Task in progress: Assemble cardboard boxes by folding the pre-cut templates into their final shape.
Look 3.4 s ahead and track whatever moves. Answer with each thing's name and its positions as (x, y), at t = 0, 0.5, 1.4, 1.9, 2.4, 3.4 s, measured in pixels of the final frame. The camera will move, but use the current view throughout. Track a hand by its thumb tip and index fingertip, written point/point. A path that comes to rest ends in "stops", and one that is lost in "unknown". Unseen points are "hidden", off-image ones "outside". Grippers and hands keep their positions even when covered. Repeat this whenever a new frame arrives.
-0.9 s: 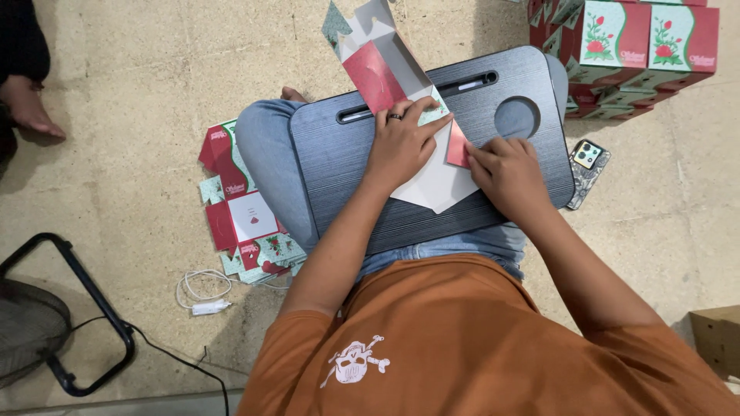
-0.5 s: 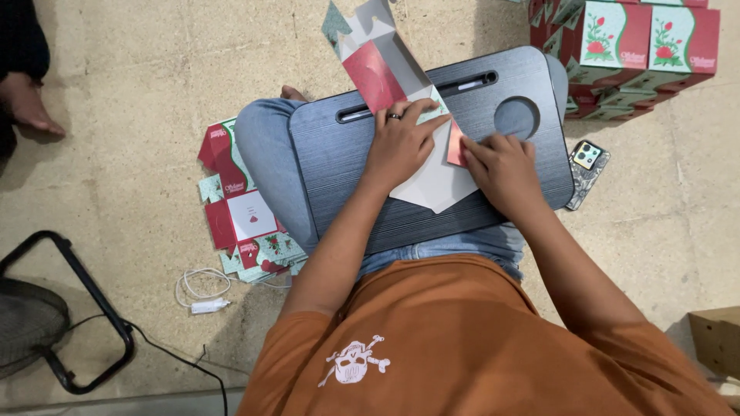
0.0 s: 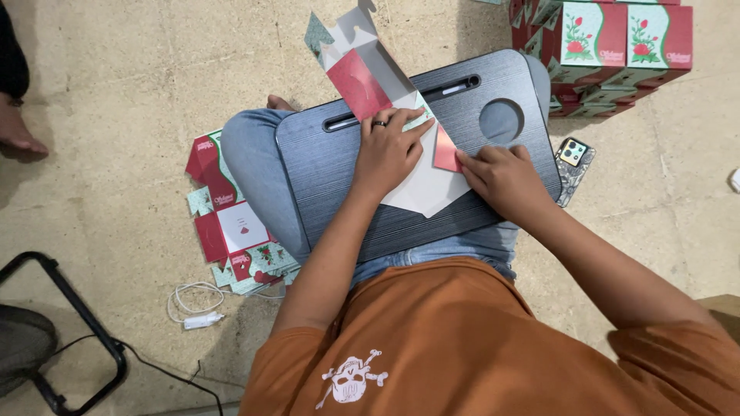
red and mint cardboard box template: (398, 102) (380, 111) (336, 142) (337, 151) (342, 154) (343, 159)
left hand: (414, 140)/(433, 124) (407, 144)/(416, 119) (421, 147)/(402, 120) (419, 159)/(406, 120) (410, 148)/(410, 117) (424, 140)/(404, 112)
right hand: (463, 171)/(460, 157) (436, 224)/(460, 162) (411, 208)/(427, 148) (426, 155)/(430, 125) (419, 161)/(445, 104) (422, 160)/(442, 105)

